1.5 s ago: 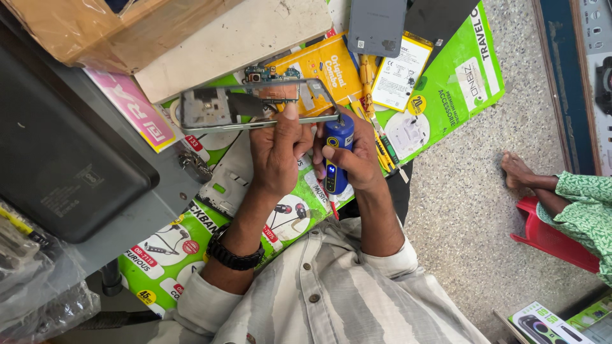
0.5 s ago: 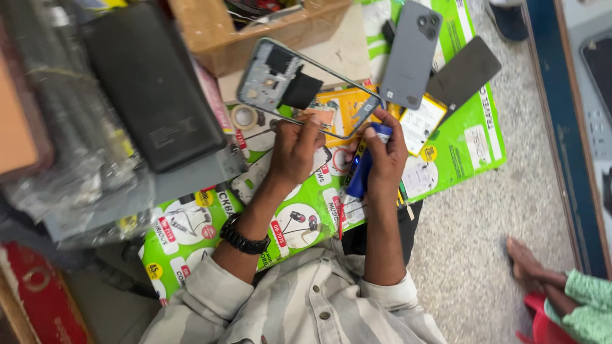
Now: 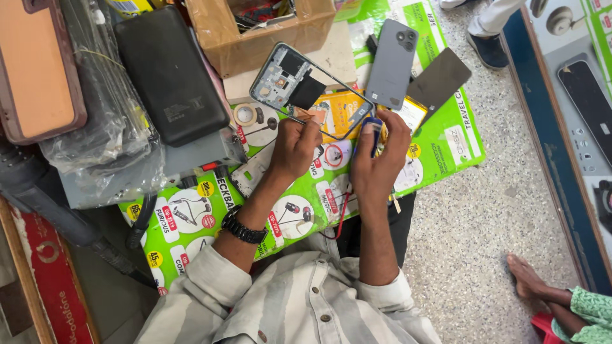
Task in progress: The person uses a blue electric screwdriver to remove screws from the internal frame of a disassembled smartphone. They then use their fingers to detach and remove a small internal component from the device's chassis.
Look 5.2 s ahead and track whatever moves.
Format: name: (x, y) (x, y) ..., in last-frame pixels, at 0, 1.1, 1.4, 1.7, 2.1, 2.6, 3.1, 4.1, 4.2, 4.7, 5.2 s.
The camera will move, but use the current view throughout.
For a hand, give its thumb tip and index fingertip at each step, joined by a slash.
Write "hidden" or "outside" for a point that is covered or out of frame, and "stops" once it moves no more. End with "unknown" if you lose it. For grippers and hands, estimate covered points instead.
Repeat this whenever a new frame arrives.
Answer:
hollow phone housing frame: (312, 91) (413, 92) (395, 85) (350, 53) stops
blue electric screwdriver: (365, 151) (361, 137) stops
silver phone chassis: (262, 166) (280, 146) (283, 160) (290, 165) (297, 173) (312, 187) (313, 192) (312, 186) (300, 175) (280, 163) (295, 125)
circuit board with copper shield: (307, 114) (307, 114) (307, 114) (307, 114) (307, 114) (307, 114) (307, 114) (307, 114) (307, 114) (325, 95) (344, 75)
left hand: (316, 119)/(305, 147) (297, 170)/(279, 139) (255, 162)/(303, 156) (256, 168)/(306, 156) (263, 180)/(311, 162) (288, 181)/(324, 174) (298, 183)/(329, 182) (297, 185)/(322, 175) (280, 175)/(310, 169) (263, 152)/(303, 143) (286, 103)/(323, 113)
right hand: (368, 126)/(383, 112) (429, 148)/(434, 143) (414, 132)/(421, 126) (368, 109)/(361, 89) (357, 118)/(360, 97) (332, 144)/(335, 137) (333, 148)/(337, 145) (347, 119)/(340, 115) (329, 114)/(330, 99) (315, 115)/(307, 90) (367, 82)/(380, 65)

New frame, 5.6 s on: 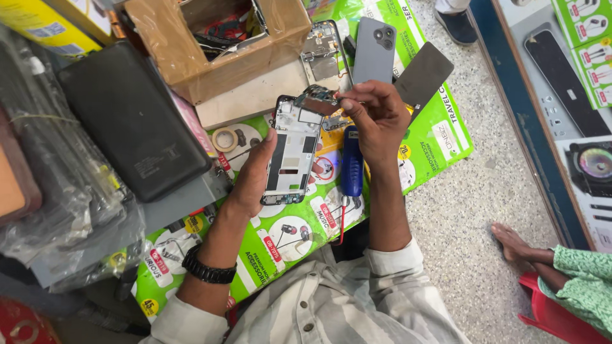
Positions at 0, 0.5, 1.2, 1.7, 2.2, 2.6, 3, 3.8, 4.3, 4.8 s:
silver phone chassis: (292, 151) (295, 151) (293, 149) (293, 156) (291, 159) (290, 160) (291, 164) (290, 173) stops
circuit board with copper shield: (318, 102) (304, 111) (301, 115) (294, 123) (284, 128) (278, 128) (283, 135) (280, 145) (283, 148) (285, 148)
left hand: (271, 130)/(310, 138) (272, 130)/(313, 142) (269, 131)/(313, 142) (269, 138)/(304, 132) (283, 132)/(296, 122) (273, 136)/(296, 137) (284, 140)/(294, 132) (292, 163)/(296, 141) stops
right hand: (346, 102)/(359, 88) (333, 106)/(348, 84) (331, 111)/(349, 81) (322, 115)/(340, 87) (313, 116)/(333, 107) (313, 135)/(314, 118) (315, 136)/(317, 128) (305, 136)/(308, 126) (309, 135)/(311, 128) (315, 134)/(319, 129)

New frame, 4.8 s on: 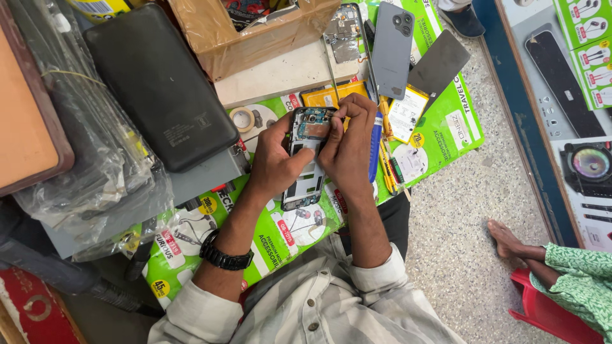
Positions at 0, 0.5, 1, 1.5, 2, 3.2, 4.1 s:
silver phone chassis: (309, 159) (308, 159) (304, 154) (306, 160) (307, 158) (316, 139) (318, 142)
circuit board with copper shield: (314, 125) (316, 134) (308, 131) (308, 144) (310, 142) (331, 108) (325, 112)
left hand: (308, 148)/(319, 126) (312, 136)/(313, 120) (303, 133)/(305, 116) (309, 143)/(312, 125) (311, 141)/(309, 124) (322, 133)/(299, 88) (318, 129)/(307, 99)
right hand: (336, 116)/(341, 111) (359, 114)/(354, 108) (341, 129)/(341, 120) (320, 124)/(327, 112) (344, 118)/(349, 116) (362, 114)/(361, 111) (345, 118)/(354, 115)

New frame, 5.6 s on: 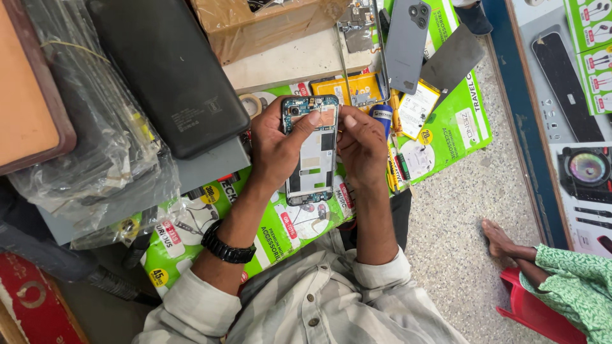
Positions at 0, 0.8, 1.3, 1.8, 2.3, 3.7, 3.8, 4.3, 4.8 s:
circuit board with copper shield: (310, 115) (298, 107) (302, 111) (304, 112) (311, 116) stops
left hand: (316, 114)/(315, 109) (298, 105)/(298, 99) (304, 112)/(304, 105) (309, 112)/(308, 103) (317, 114)/(316, 111) stops
right hand: (353, 119)/(332, 110) (335, 127)/(332, 124) (344, 120)/(334, 115) (340, 123)/(339, 118) (349, 116)/(341, 116) (339, 130)/(341, 111) (339, 129)/(340, 112) (339, 129)/(341, 114) (339, 127)/(337, 113)

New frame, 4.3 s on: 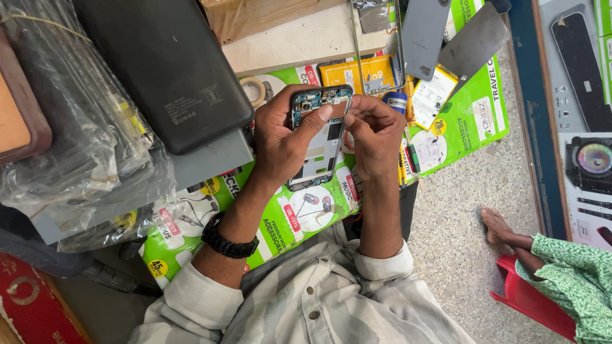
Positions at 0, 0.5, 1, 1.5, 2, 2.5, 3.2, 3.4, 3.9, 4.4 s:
silver phone chassis: (317, 138) (317, 138) (317, 140) (320, 139) (320, 141) (322, 143) (327, 146) (327, 147) (322, 142) (322, 127)
circuit board with copper shield: (320, 106) (319, 104) (320, 104) (325, 109) (327, 113) (330, 115) (337, 119) (338, 120) (327, 109) (328, 92)
left hand: (327, 107)/(325, 98) (323, 104)/(322, 98) (326, 104)/(323, 100) (333, 111)/(332, 100) (336, 117)/(332, 104) (338, 118)/(333, 104) (345, 124)/(343, 110) (345, 125)/(342, 111) (339, 125)/(328, 87) (329, 110)/(314, 62)
right hand: (347, 117)/(350, 101) (347, 115)/(345, 99) (353, 118)/(350, 104) (369, 103)/(353, 107) (366, 109)/(355, 106) (366, 114)/(358, 105) (370, 119)/(358, 109) (369, 118)/(358, 111) (353, 123)/(366, 83) (331, 118)/(360, 67)

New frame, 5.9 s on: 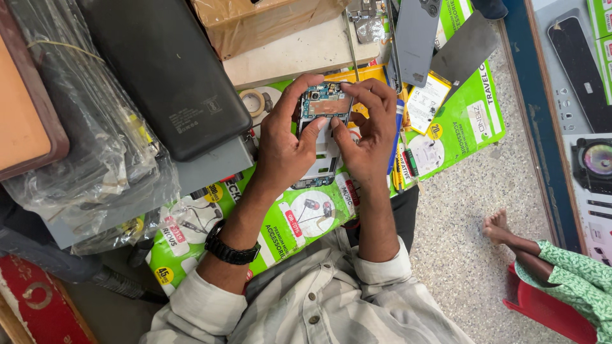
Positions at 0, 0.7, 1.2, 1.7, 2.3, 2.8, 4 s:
silver phone chassis: (320, 136) (321, 132) (323, 134) (324, 134) (327, 137) (328, 136) (326, 152)
circuit board with copper shield: (326, 101) (336, 101) (334, 102) (334, 102) (335, 105) (334, 105) (335, 123)
left hand: (323, 120)/(318, 78) (321, 116)/(305, 67) (321, 120)/(314, 69) (318, 125)/(313, 68) (318, 114)/(316, 74) (318, 115)/(321, 79) (331, 127)/(333, 104)
right hand: (333, 122)/(345, 89) (350, 112)/(367, 94) (359, 109)/(365, 93) (360, 107)/(373, 99) (358, 108)/(380, 109) (356, 107)/(383, 113) (339, 122)/(343, 114)

